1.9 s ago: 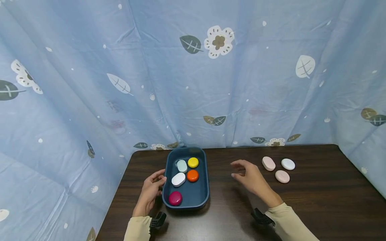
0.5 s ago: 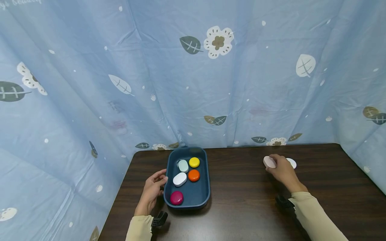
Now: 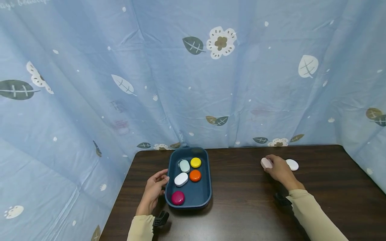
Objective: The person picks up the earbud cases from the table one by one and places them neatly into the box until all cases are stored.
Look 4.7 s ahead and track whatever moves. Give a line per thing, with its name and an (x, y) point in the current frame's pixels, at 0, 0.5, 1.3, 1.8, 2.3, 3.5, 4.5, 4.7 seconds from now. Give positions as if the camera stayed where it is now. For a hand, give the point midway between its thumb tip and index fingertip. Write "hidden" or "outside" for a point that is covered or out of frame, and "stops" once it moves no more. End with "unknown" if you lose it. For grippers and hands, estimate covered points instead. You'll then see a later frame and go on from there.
pale pink oblong earbud case: (267, 163) (246, 163) (214, 169) (201, 176) (194, 184) (192, 188) stops
right hand: (267, 164) (244, 163) (210, 170) (197, 179) (190, 188) (212, 173) (277, 177) (286, 178)

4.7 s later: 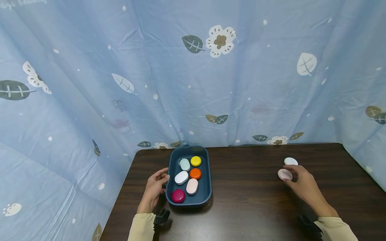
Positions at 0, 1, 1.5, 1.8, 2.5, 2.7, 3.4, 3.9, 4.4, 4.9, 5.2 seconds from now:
pink rounded earbud case: (285, 175) (282, 176) (256, 179) (234, 179) (200, 186) (196, 189) (190, 198) stops
right hand: (285, 175) (282, 178) (254, 181) (232, 182) (197, 191) (192, 194) (189, 196) (216, 178) (256, 168) (283, 163) (288, 161)

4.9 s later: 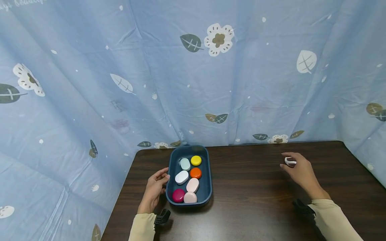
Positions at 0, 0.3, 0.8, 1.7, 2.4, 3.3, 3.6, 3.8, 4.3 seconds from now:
white oval earbud case: (291, 161) (291, 161) (291, 160) (287, 161) (266, 158) (233, 161) (226, 162) (221, 163) (210, 166)
right hand: (283, 162) (289, 160) (292, 160) (288, 161) (265, 159) (231, 163) (224, 165) (218, 166) (207, 169)

